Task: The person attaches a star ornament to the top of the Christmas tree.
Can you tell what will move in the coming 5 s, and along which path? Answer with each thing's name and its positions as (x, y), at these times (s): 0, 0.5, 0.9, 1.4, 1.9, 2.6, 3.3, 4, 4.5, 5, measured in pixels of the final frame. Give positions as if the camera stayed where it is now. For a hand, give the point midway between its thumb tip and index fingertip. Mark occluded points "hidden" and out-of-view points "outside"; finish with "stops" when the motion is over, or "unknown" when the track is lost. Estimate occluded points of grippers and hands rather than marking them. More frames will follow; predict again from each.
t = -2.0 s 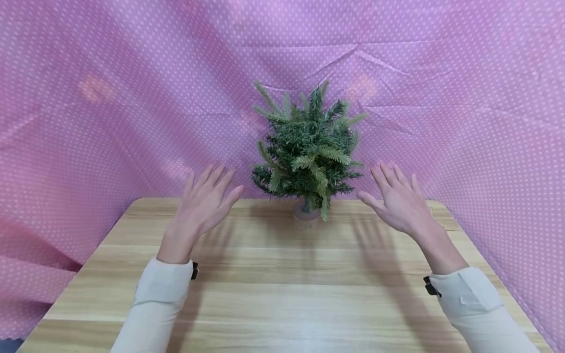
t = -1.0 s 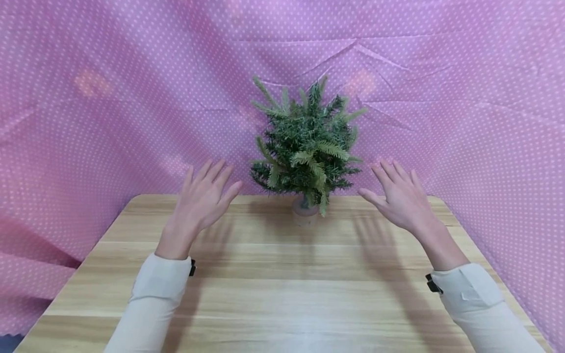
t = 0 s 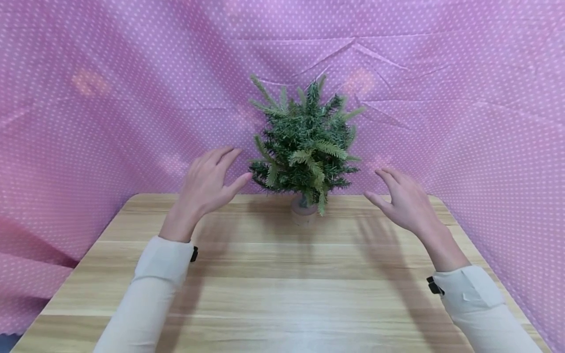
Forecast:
left hand: (243, 162) (251, 153) (257, 143) (266, 132) (278, 129) (283, 126) (295, 123) (305, 122) stops
right hand: (367, 181) (373, 186) (377, 187) (384, 188) (391, 190) (405, 198) (413, 210) (421, 217) (420, 222) (419, 227)

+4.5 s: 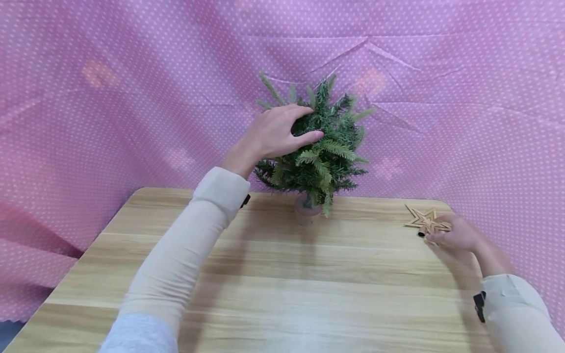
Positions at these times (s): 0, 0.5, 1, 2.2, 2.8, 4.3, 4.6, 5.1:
gold star tree topper: (426, 222) (426, 222) (426, 222) (426, 223) (429, 207) (413, 186) (414, 181) (411, 177)
right hand: (427, 228) (426, 232) (427, 232) (424, 230) (426, 214) (413, 193) (413, 190) (412, 186)

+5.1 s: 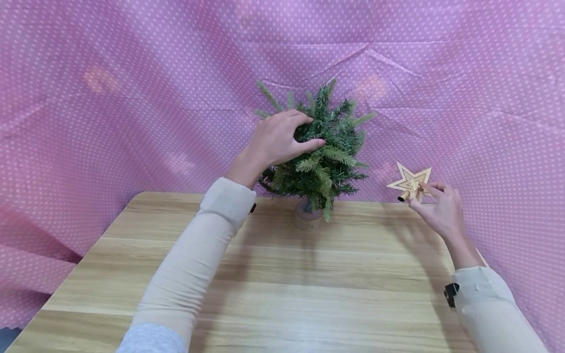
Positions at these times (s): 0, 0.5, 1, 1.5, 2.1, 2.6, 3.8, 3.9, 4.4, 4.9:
gold star tree topper: (411, 183) (409, 175) (405, 167) (401, 161) (398, 147) (397, 133) (390, 114) (391, 113) (385, 105) (380, 99)
right hand: (412, 192) (409, 185) (405, 178) (401, 173) (397, 160) (396, 147) (387, 128) (387, 127) (381, 119) (376, 112)

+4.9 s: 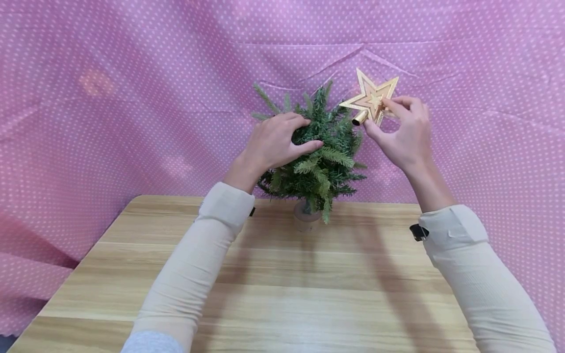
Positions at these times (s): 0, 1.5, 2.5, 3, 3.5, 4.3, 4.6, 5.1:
gold star tree topper: (372, 98) (357, 77) (346, 64) (342, 61) (343, 59) (343, 56) (345, 56) (341, 61)
right hand: (368, 111) (352, 91) (342, 76) (339, 73) (338, 75) (343, 65) stops

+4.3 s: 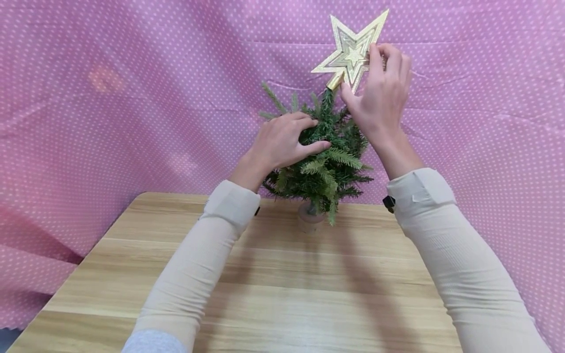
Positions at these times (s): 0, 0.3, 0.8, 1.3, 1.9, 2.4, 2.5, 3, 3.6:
gold star tree topper: (352, 55) (354, 55) (350, 60) (349, 62) (346, 68) (337, 69) (335, 69) (327, 69) hidden
right hand: (352, 64) (351, 68) (350, 67) (350, 69) (348, 73) (340, 75) (338, 75) (333, 75) unknown

